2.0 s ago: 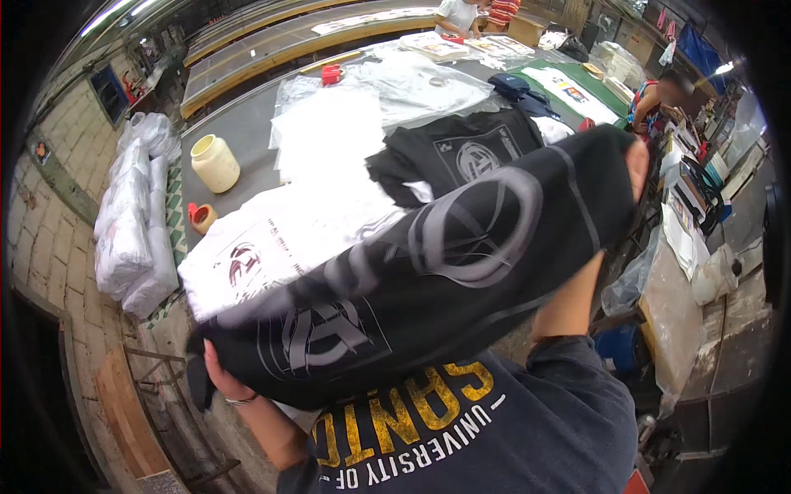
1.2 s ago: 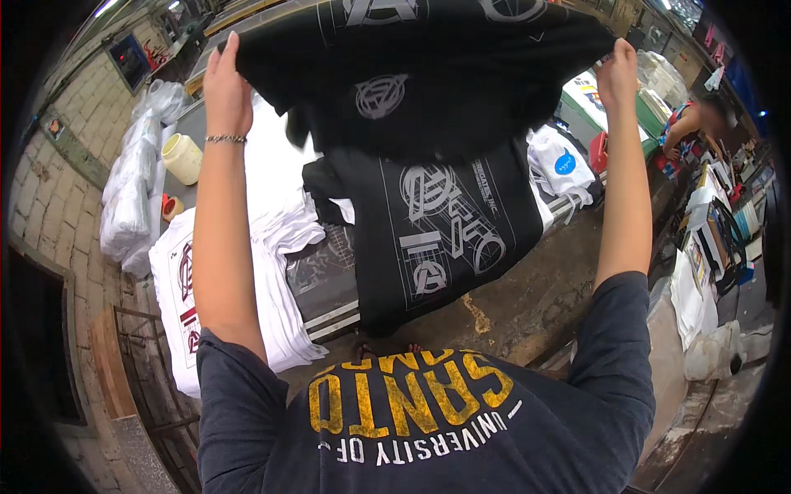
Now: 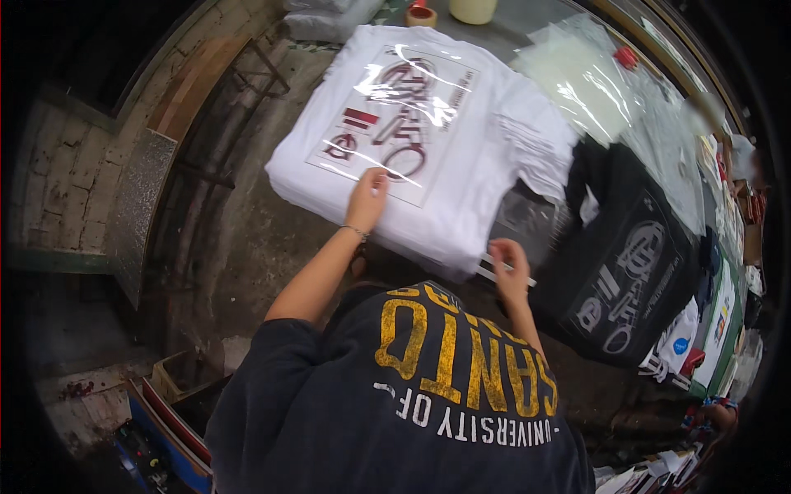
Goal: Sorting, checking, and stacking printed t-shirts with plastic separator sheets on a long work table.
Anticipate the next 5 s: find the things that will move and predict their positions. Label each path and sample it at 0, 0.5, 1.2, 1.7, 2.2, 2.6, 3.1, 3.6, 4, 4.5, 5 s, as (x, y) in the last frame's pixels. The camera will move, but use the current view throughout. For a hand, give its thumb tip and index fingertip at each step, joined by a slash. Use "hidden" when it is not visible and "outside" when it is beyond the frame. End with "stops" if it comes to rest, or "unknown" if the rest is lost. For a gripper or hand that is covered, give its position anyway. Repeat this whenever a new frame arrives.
translucent plastic sheet: (393, 121) (402, 126) (416, 140) (477, 121) (575, 53) (498, 83) (483, 154) (518, 124) (577, 104) (580, 97) (577, 96)
left hand: (385, 183)/(383, 174) (303, 172)/(303, 155) (313, 156)/(313, 139) (304, 160)/(308, 145) (320, 139)/(322, 127) (431, 73)/(433, 81) (432, 136)/(427, 114) (397, 123)/(396, 102) (394, 125)/(393, 104) (396, 124)/(396, 104) (397, 119)/(399, 102)
right hand: (497, 251)/(499, 246) (312, 174)/(325, 162) (412, 104)/(418, 109) (534, 53)/(538, 56) outside/(654, 4) (450, 111)/(447, 102) (535, 136)/(549, 136) (578, 93)/(581, 88) (620, 118)/(624, 118) (613, 113)/(618, 112) (457, 217)/(465, 215)

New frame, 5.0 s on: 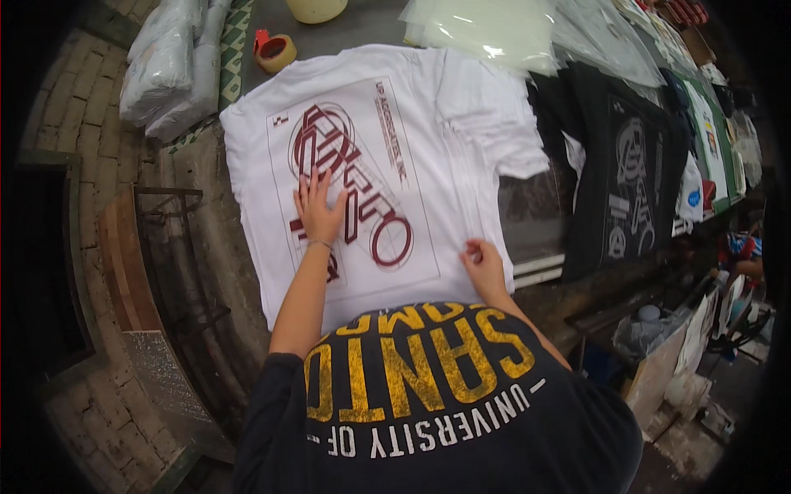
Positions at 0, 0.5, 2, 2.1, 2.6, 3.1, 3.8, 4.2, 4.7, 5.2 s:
white t-shirt with maroon print: (365, 185) (363, 190) (371, 194) (369, 194) (365, 198) (599, 233) (666, 184) (628, 178) stops
left hand: (341, 193)/(328, 173) (269, 288)/(266, 286) (253, 287)/(256, 287) (252, 286)/(256, 287) (248, 305)/(251, 304) (604, 114)/(570, 68) (679, 216)/(669, 222) (563, 266)/(557, 256) (337, 296)/(327, 288) (295, 298)/(282, 285)
right hand: (466, 251)/(471, 244) (481, 245)/(486, 245) (471, 271)/(475, 265) (470, 272)/(474, 266) (508, 285)/(505, 283) (763, 283)/(766, 273) (738, 260)/(737, 253) (644, 267)/(644, 268) (389, 300)/(390, 291) (313, 298)/(316, 287)

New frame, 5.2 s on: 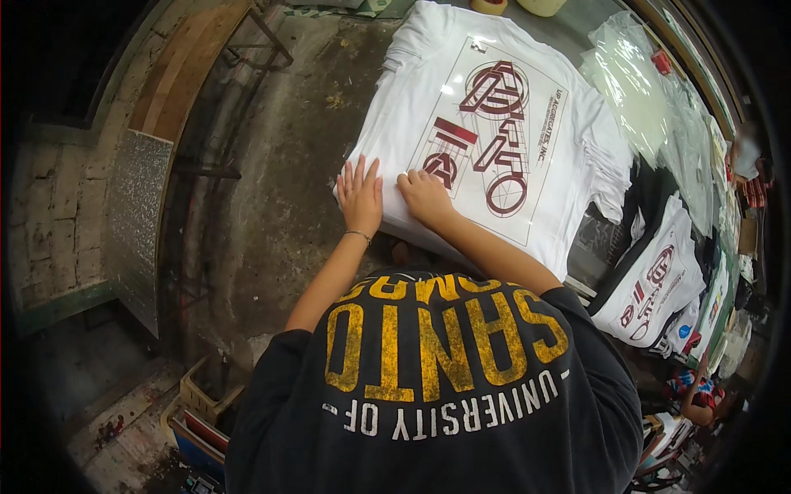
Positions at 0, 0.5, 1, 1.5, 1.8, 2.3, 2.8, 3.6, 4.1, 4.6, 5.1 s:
white t-shirt with maroon print: (488, 136) (488, 136) (488, 136) (488, 136) (488, 136) (488, 136) (488, 136) (488, 136) (485, 143) (559, 139) (650, 259)
translucent plastic sheet: (488, 136) (480, 145) (507, 126) (511, 149) (529, 115) (660, 74) (639, 98) (626, 96) stops
left hand: (379, 181)/(375, 161) (371, 186)/(367, 166) (502, 154)/(473, 122) (495, 141)/(468, 112) (477, 141)/(463, 112) (473, 141)/(459, 114) (470, 140)/(459, 112) (390, 148)/(375, 133) (365, 157)/(355, 161) (325, 81)/(340, 68) (731, 140)/(720, 134)
right hand: (398, 192)/(408, 184) (533, 113)/(529, 111) (553, 89)/(547, 91) (538, 156)/(535, 150) (582, 98)/(576, 95) (726, 87)/(727, 89) (630, 120)/(626, 108) (565, 221)/(569, 217) (544, 235)/(547, 240) (682, 263)/(678, 258) (741, 333)/(738, 327)

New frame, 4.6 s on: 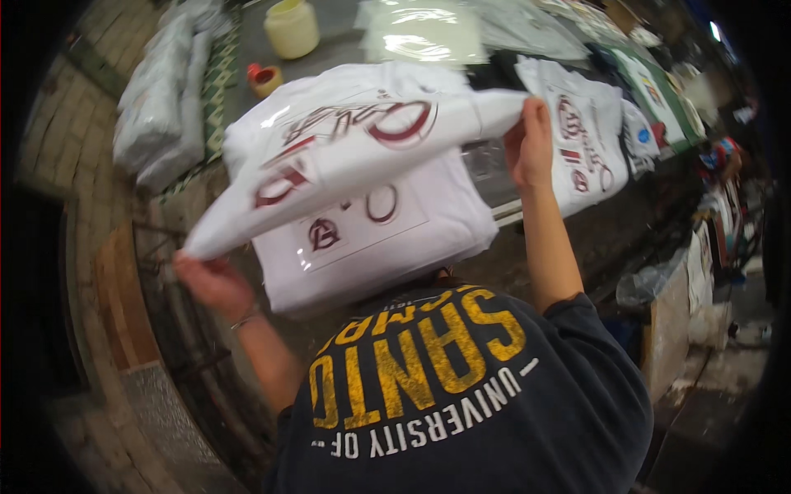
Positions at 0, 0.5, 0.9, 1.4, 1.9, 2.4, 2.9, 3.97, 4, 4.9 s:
white t-shirt with maroon print: (352, 142) (531, 126) (617, 52) (573, 147) (569, 130) stops
translucent plastic sheet: (358, 228) (358, 228) (358, 228) (358, 228) (358, 228) (313, 193) (325, 179) outside (405, 1) (421, 30)
left hand: (188, 260)/(191, 243) outside (603, 7)/(596, 10) (547, 188)/(541, 190) (379, 223)/(370, 220) (291, 278)/(282, 269) (294, 277)/(284, 266) (308, 198)/(297, 190) (315, 177)/(306, 171) (293, 239)/(277, 236)
right hand: (534, 103)/(526, 104) (670, 75)/(663, 75) (714, 115)/(709, 109) (630, 202)/(628, 202) (454, 211)/(453, 206) (318, 278)/(318, 258) (322, 205)/(323, 203) outside outside (412, 60)/(415, 58)

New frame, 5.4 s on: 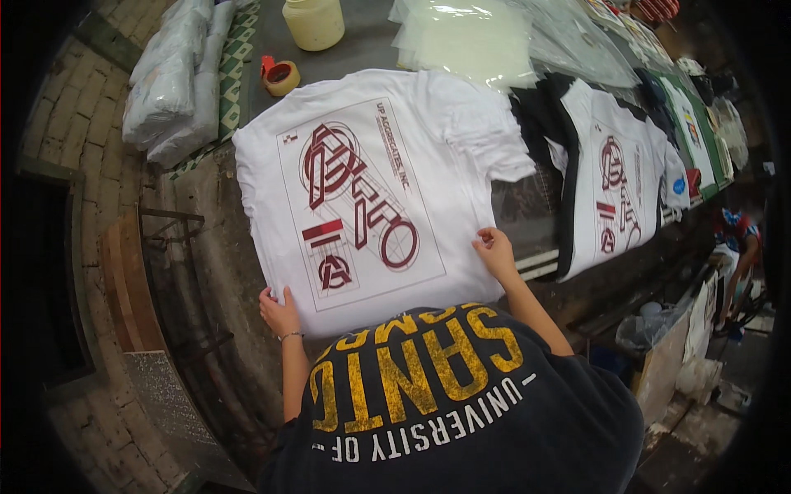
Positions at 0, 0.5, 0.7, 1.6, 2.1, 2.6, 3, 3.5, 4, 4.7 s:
white t-shirt with maroon print: (361, 200) (364, 198) (361, 200) (591, 179) (647, 157) (611, 163) stops
translucent plastic sheet: hidden hidden hidden (346, 202) (346, 202) (346, 202) (346, 202) (360, 204) (357, 200) (380, 202)
left hand: (284, 290)/(271, 290) (288, 296)/(277, 295) (288, 292)/(270, 289) (585, 69)/(584, 70) (664, 139)/(655, 136) (556, 239)/(551, 228) (367, 268)/(362, 259) (295, 294)/(288, 280) unknown
right hand: (475, 241)/(481, 236) (476, 247)/(487, 244) (468, 241)/(472, 246) (734, 161)/(729, 158) (732, 210)/(729, 202) (647, 238)/(646, 237) (446, 279)/(446, 273) (326, 312)/(327, 293) (327, 313)/(328, 303) (377, 151)/(374, 151)

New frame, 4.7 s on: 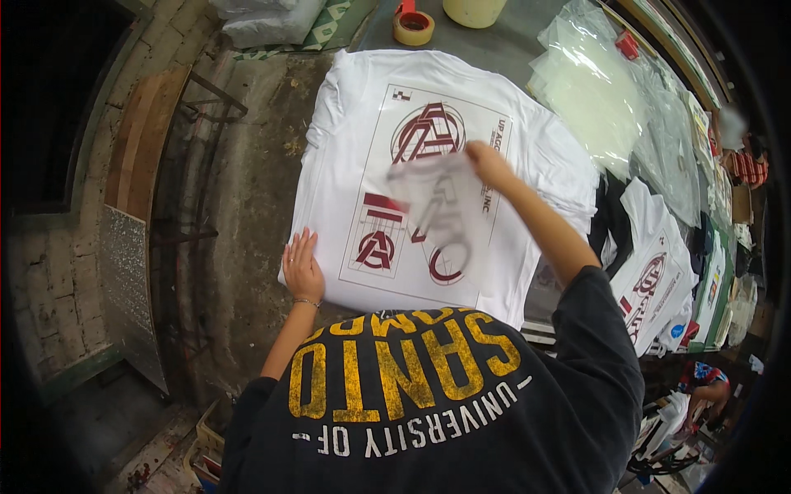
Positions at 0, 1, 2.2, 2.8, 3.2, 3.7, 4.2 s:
translucent plastic sheet: (439, 198) (621, 99) (551, 220) (585, 114) (584, 106) (595, 105) (595, 105)
left hand: (308, 256)/(312, 236) (417, 194)/(420, 179) (522, 209)/(524, 184) (471, 223)/(473, 202) (467, 230)/(475, 212) (328, 256)/(309, 240) (297, 246)/(289, 255)
right hand: (469, 153)/(463, 150) (679, 183)/(690, 165) (557, 226)/(555, 210) (587, 104)/(602, 98) (587, 93)/(589, 81) (533, 255)/(535, 249) (500, 292)/(509, 291)

